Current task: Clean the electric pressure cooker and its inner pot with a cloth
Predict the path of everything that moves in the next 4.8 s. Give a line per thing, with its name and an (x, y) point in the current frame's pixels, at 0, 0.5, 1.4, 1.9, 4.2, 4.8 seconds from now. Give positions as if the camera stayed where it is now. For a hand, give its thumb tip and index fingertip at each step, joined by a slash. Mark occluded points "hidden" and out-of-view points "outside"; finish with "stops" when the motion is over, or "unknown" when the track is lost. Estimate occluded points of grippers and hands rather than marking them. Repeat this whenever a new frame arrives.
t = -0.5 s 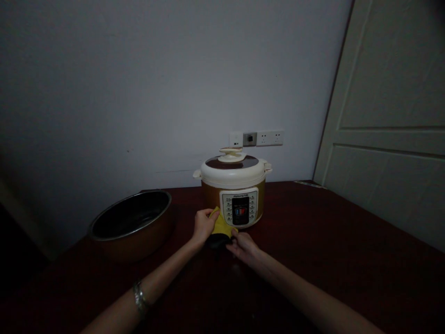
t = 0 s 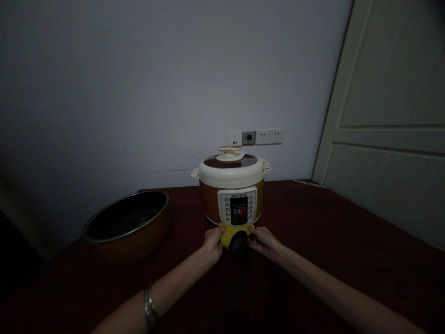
yellow and black cleaning cloth: (236, 238) (256, 236) (241, 269) (240, 270) hidden hidden
white and gold electric pressure cooker: (232, 195) (232, 195) (232, 195) (232, 195) (238, 184) (240, 181)
round hinged pressure cooker lid: (231, 165) (231, 165) (231, 165) (231, 165) (237, 158) (238, 159)
left hand: (227, 228)/(229, 225) (244, 231)/(249, 228) (227, 252)/(225, 257) (224, 255)/(219, 254) (210, 172)/(215, 179) (232, 182)/(237, 191)
right hand: (245, 227)/(247, 230) (263, 224)/(263, 226) (255, 252)/(260, 260) (256, 250)/(262, 247) (245, 146)/(244, 153) unknown

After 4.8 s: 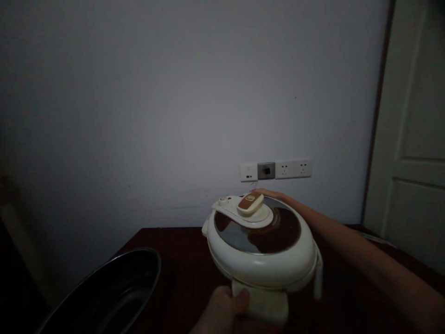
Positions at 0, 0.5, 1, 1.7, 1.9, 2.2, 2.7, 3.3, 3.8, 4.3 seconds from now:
white and gold electric pressure cooker: (263, 267) (263, 267) (262, 274) (264, 314) (264, 314) (261, 310) (260, 307) (260, 281) stops
round hinged pressure cooker lid: (259, 232) (260, 232) (258, 233) (258, 249) (258, 251) (258, 247) (255, 246) (253, 191) (253, 175) (253, 165)
left hand: (252, 286)/(259, 287) (252, 283)/(259, 285) (253, 282)/(257, 279) (218, 233)/(215, 261) (215, 216)/(209, 239) (244, 277)/(225, 295) (253, 295)/(233, 313) (228, 226)/(223, 228) (217, 168)/(219, 165) (221, 154)/(222, 156)

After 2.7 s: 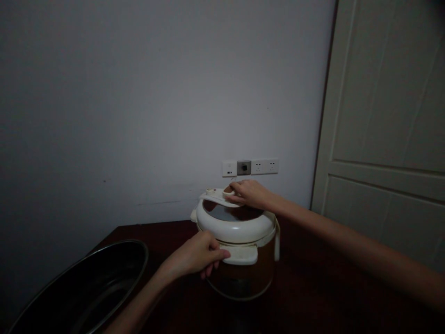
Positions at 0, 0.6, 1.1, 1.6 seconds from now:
white and gold electric pressure cooker: (237, 250) (238, 233) stops
round hinged pressure cooker lid: (235, 213) (234, 177) (235, 164) (234, 159)
left hand: (232, 253)/(217, 269) (213, 207)/(209, 210) (204, 162)/(205, 160) (207, 150)/(207, 152)
right hand: (227, 197)/(231, 191) (225, 165)/(229, 168) (237, 161)/(237, 163) (250, 137)/(246, 152)

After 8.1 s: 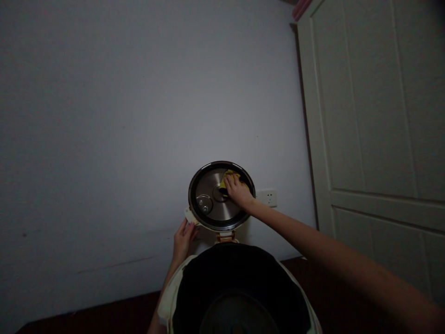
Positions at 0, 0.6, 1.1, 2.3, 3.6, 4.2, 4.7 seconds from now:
yellow and black cleaning cloth: (229, 182) (228, 220) (212, 223) (223, 197) (210, 191) (214, 187) (217, 190)
right hand: (231, 188)/(224, 179) (232, 221)/(230, 221) (220, 228)/(206, 219) (220, 212)/(211, 199) (206, 201)/(198, 192) (211, 195)/(203, 186) (216, 200)/(210, 188)

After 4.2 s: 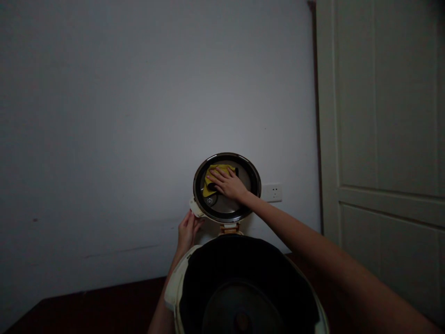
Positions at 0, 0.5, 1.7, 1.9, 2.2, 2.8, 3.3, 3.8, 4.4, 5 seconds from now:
yellow and black cleaning cloth: (218, 179) (222, 182) (216, 176) (227, 170) (237, 185) (218, 178) (232, 178) (224, 184) (237, 202) (231, 200)
right hand: (215, 187)/(207, 177) (220, 192)/(214, 180) (216, 184)/(205, 182) (227, 178)/(216, 173) (239, 194)/(227, 188) (219, 188)/(206, 183) (235, 187)/(223, 177) (228, 192)/(214, 184) (234, 213)/(228, 199) (230, 214)/(219, 204)

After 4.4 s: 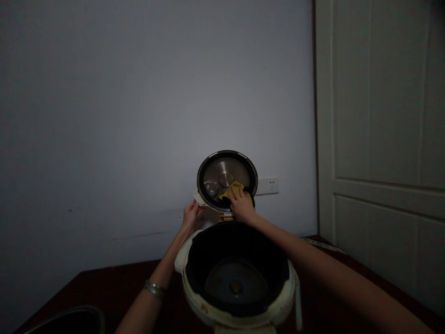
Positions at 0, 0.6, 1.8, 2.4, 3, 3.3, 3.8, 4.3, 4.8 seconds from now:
yellow and black cleaning cloth: (235, 194) (230, 192) (235, 182) (221, 189) (221, 190) (224, 189) (215, 192) (218, 203) (231, 194)
right hand: (232, 203)/(227, 192) (228, 205)/(219, 196) (238, 189)/(229, 178) (222, 197)/(212, 188) (223, 197)/(213, 195) (224, 197)/(215, 196) (216, 198)/(207, 198) (221, 205)/(213, 205) (234, 197)/(225, 193)

